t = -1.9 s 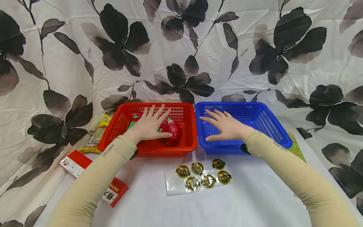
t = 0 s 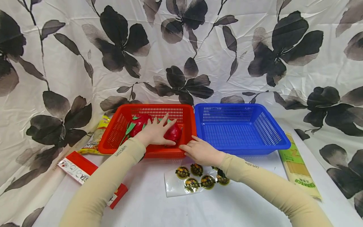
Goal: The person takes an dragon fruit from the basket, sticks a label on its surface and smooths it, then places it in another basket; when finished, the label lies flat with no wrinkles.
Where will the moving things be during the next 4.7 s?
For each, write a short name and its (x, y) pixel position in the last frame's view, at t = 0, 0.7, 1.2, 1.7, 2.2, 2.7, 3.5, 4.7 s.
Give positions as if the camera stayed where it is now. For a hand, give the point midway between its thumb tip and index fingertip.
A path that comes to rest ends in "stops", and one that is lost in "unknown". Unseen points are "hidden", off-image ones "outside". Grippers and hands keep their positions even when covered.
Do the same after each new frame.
red dragon fruit: (172, 133) (172, 133) (172, 133) (172, 133) (175, 134) (174, 135) (173, 134) (173, 125)

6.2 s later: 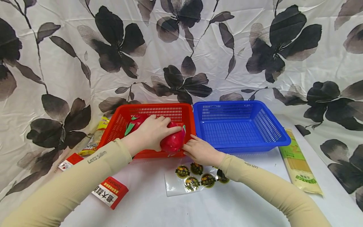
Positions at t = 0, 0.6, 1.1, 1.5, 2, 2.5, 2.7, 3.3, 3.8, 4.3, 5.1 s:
red dragon fruit: (172, 138) (174, 147) (180, 169) (188, 189) (198, 211) (205, 216) (207, 216) (208, 217) (208, 216) (207, 215) (207, 213)
left hand: (167, 140) (169, 148) (177, 168) (184, 189) (198, 214) (205, 215) (206, 215) (206, 218) (207, 218) (206, 214) (202, 206)
right hand: (178, 151) (178, 150) (178, 152) (177, 149) (177, 149) (177, 149) (177, 149) (176, 150) (180, 153) (186, 159) (196, 178)

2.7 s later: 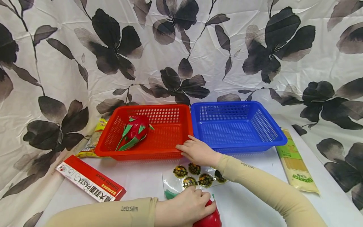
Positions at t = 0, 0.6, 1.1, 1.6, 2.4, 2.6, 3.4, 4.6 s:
left hand: (203, 215) (204, 218) (204, 218) (203, 215) (199, 206) (196, 206) (194, 208) (165, 172)
right hand: (174, 149) (174, 150) (177, 153) (183, 159) (193, 179) (194, 185) (197, 205) (199, 213)

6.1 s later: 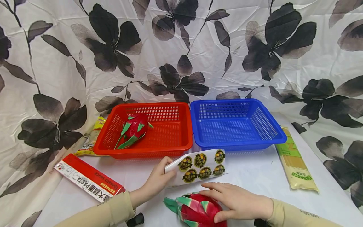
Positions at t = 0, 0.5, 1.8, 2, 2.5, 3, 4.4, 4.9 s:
white sheet of round labels: (196, 168) (197, 170) (197, 175) (197, 175) (198, 175) (197, 172) (196, 174) (195, 175)
round black and gold label: (185, 164) (189, 165) (193, 173) (193, 174) (194, 175) (198, 178) (206, 190) (206, 193)
left hand: (171, 168) (174, 168) (178, 170) (178, 170) (179, 169) (176, 166) (167, 164) (166, 166)
right hand: (199, 202) (198, 170) (192, 170) (193, 171) (195, 170) (198, 172) (205, 183) (204, 187)

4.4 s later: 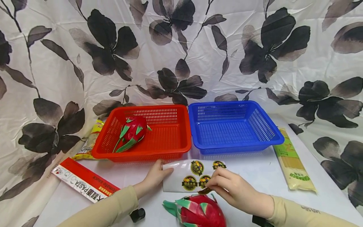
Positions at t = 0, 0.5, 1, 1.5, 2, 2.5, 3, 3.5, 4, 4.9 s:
red dragon fruit: (199, 212) (199, 212) (199, 212) (199, 212) (199, 212) (200, 214) (200, 214) (200, 214) (200, 214) (192, 201)
round black and gold label: (204, 191) (205, 195) (205, 197) (205, 198) (205, 200) (205, 200) (205, 201) (205, 202) (205, 201) (206, 197)
left hand: (166, 166) (165, 168) (165, 164) (186, 185) (189, 198) (191, 205) (191, 205) (191, 204) (192, 204) (184, 190)
right hand: (203, 185) (203, 188) (202, 190) (202, 191) (202, 193) (202, 193) (203, 195) (202, 195) (202, 195) (203, 192)

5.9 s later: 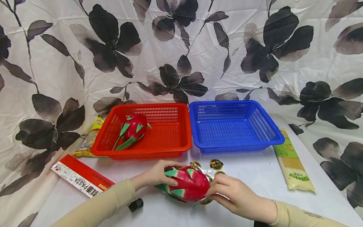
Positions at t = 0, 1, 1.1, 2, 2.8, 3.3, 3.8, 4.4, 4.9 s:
red dragon fruit: (187, 184) (185, 187) (185, 187) (186, 187) (188, 185) (190, 187) (192, 190) (194, 189) (197, 180)
round black and gold label: (205, 201) (204, 200) (204, 200) (205, 200) (204, 197) (205, 202) (209, 211) (211, 209) (212, 199)
left hand: (178, 173) (182, 174) (182, 174) (184, 174) (183, 172) (185, 174) (187, 178) (189, 178) (186, 167)
right hand: (202, 196) (196, 190) (196, 190) (195, 189) (197, 180) (194, 181) (193, 182) (193, 180) (198, 172)

